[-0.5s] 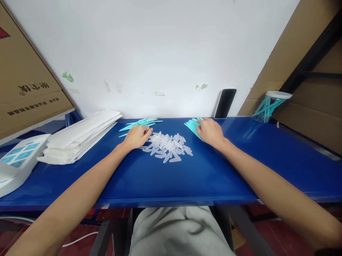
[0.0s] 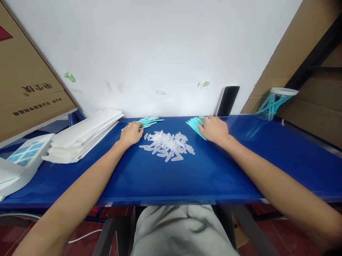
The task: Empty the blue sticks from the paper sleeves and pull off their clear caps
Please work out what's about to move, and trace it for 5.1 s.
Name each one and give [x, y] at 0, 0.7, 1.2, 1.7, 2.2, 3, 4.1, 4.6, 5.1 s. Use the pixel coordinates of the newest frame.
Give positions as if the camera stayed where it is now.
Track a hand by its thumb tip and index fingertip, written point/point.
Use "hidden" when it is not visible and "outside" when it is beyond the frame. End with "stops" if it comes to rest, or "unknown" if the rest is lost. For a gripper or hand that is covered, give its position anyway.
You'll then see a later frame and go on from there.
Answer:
light blue plastic stick: hidden hidden [147, 132] [171, 135] [178, 140] [205, 118] hidden hidden hidden
clear plastic cap: hidden hidden [144, 114] [159, 126] [166, 134] hidden hidden hidden hidden
left hand: [142, 128]/[143, 127] [142, 130]/[138, 129] [146, 118]/[145, 123] [162, 127]/[159, 129] [167, 131]/[161, 139] [149, 123]/[144, 133] [144, 129]/[142, 124] [145, 129]/[144, 128] [148, 130]/[143, 135]
right hand: [203, 124]/[203, 124] [182, 138]/[178, 140] [181, 135]/[182, 140] [176, 137]/[180, 145] [177, 142]/[175, 138] [208, 120]/[204, 117] [206, 123]/[204, 122] [204, 124]/[202, 124] [205, 123]/[201, 122]

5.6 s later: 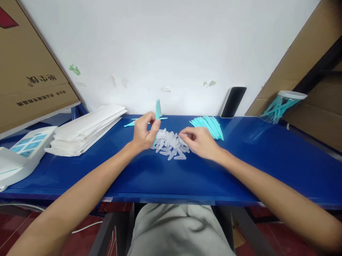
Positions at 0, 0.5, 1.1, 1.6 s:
light blue plastic stick: [157, 124] [177, 134] [175, 136] [178, 135]
clear plastic cap: [158, 106] [169, 117] [160, 128] [164, 126]
left hand: [162, 120]/[156, 128] [178, 129]/[175, 134] [160, 120]/[152, 129] [166, 120]/[159, 132]
right hand: [181, 135]/[180, 138] [176, 137]/[180, 146] [178, 143]/[169, 134] [178, 141]/[170, 128]

